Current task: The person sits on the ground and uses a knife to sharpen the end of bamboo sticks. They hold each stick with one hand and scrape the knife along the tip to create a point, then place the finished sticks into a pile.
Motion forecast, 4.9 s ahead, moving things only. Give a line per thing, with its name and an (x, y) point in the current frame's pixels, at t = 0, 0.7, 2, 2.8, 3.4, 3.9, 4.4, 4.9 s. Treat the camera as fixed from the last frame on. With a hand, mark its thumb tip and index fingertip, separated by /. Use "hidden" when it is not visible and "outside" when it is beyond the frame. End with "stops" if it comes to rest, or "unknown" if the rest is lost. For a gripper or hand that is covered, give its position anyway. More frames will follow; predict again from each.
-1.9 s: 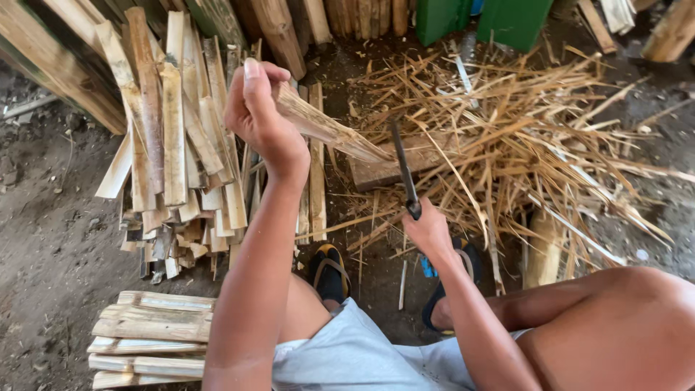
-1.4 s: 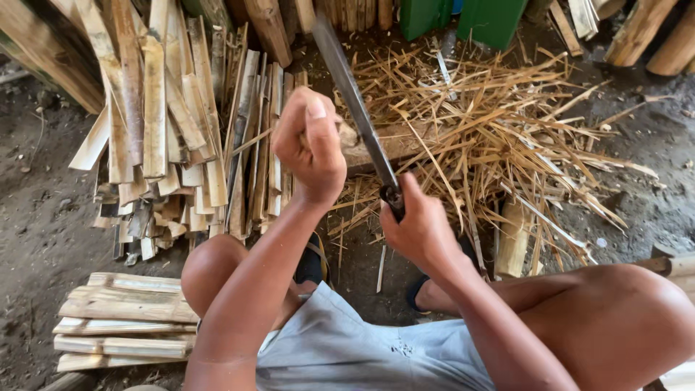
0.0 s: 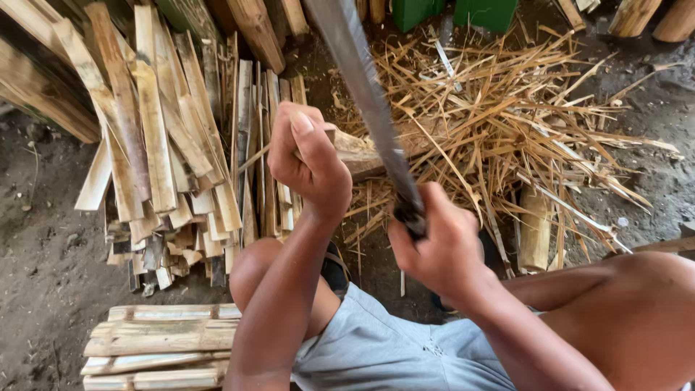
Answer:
bamboo stick: (350, 148) (314, 125) (329, 158) (308, 153) (305, 137) (289, 133) (286, 135) (306, 144)
long knife with dark handle: (371, 109) (392, 153) (332, 145) (363, 146) (311, 151) (365, 157) (398, 163) (327, 143)
left hand: (294, 120)/(324, 137) (231, 98)/(264, 109) (256, 150)/(291, 166) (231, 128)/(273, 142) (211, 114)/(242, 123) (191, 98)/(219, 107) (180, 98)/(208, 107) (218, 131)/(256, 140)
right hand: (398, 216)/(409, 206) (397, 193)/(410, 178) (372, 227)/(385, 215) (393, 209)/(401, 197) (369, 218)/(378, 207) (390, 200)/(395, 187) (415, 202)/(420, 178) (359, 218)/(372, 202)

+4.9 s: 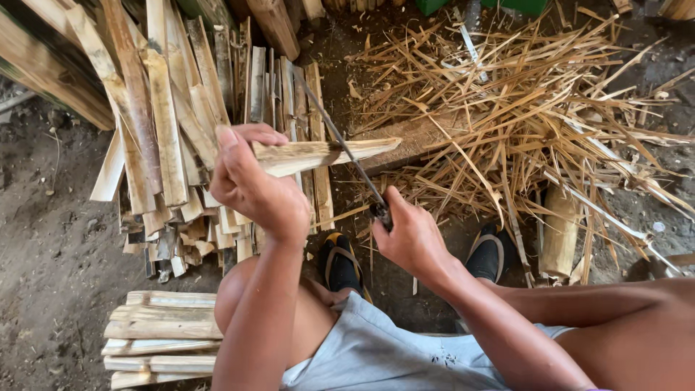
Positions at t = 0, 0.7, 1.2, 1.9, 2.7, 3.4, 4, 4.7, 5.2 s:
bamboo stick: (320, 154) (311, 149) (310, 142) (296, 140) (308, 150) (299, 147) (330, 151) (336, 138) (308, 129)
long knife with dark handle: (343, 146) (384, 152) (376, 155) (398, 157) (332, 155) (409, 159) (409, 169) (322, 121) (368, 141)
left hand: (227, 141)/(267, 149) (213, 130)/(253, 139) (200, 122)/(239, 132) (173, 117)/(214, 123) (204, 138)/(238, 134) (180, 128)/(223, 131) (295, 148)/(288, 128) (305, 147)/(292, 129) (250, 121)/(254, 113)
right hand: (374, 226)/(388, 209) (405, 206)/(408, 191) (396, 203)/(402, 193) (415, 203)/(424, 188) (374, 219)/(382, 209) (413, 202)/(422, 183) (420, 212)/(425, 205) (388, 224)/(397, 209) (390, 198)/(394, 188)

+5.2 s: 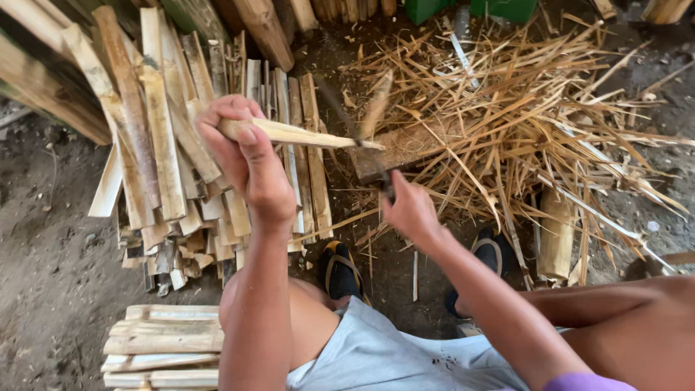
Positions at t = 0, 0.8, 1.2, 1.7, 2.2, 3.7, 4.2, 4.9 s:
bamboo stick: (299, 136) (290, 125) (310, 142) (326, 154) (316, 164) (288, 123) (294, 108) (303, 111)
long knife with dark handle: (361, 143) (373, 149) (395, 164) (336, 131) (325, 127) (386, 145) (382, 134) (408, 163)
left hand: (240, 131)/(244, 123) (214, 107)/(226, 105) (280, 129)/(274, 124) (299, 160)/(285, 157) (311, 164)/(294, 159) (227, 107)/(230, 106) (234, 89)/(237, 83) (240, 71)/(241, 69)
right hand: (385, 200)/(389, 189) (399, 200)/(406, 189) (410, 201)/(415, 194) (381, 233)/(398, 226) (386, 228)/(396, 217) (398, 183)/(405, 163) (407, 193)/(414, 177) (418, 202)/(427, 195)

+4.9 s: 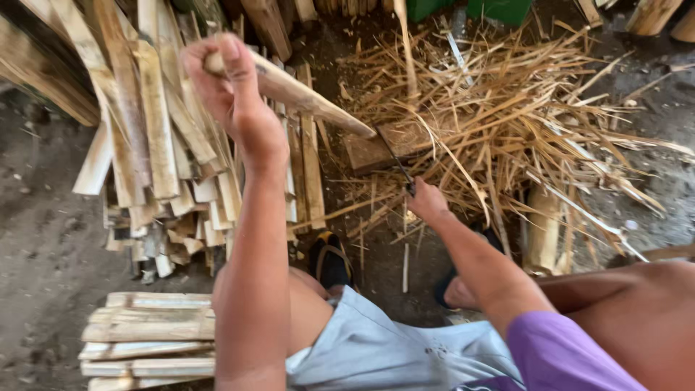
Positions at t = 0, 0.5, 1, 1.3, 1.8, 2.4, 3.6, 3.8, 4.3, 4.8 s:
bamboo stick: (293, 93) (302, 116) (302, 140) (303, 138) (301, 130) (304, 125) (278, 115) (272, 111) (259, 94) (270, 104)
long knife with dark handle: (395, 159) (403, 171) (327, 130) (351, 139) (325, 131) (343, 149) (347, 146) (372, 140) (368, 138) (378, 147)
left hand: (232, 49)/(233, 48) (258, 87)/(254, 89) (264, 142)/(249, 140) (266, 137)/(256, 137) (264, 122)/(253, 125) (263, 124)/(255, 127) (209, 89)/(209, 95) (204, 80)/(204, 82) (202, 71)/(204, 74) (206, 73)/(203, 84)
right hand: (404, 197)/(414, 190) (408, 213)/(418, 205) (365, 217)/(377, 200) (386, 211)/(394, 204) (364, 215)/(380, 204) (372, 210)/(385, 205) (378, 191)/(382, 179) (391, 185)/(400, 172) (394, 190)/(404, 171) (401, 195)/(409, 183)

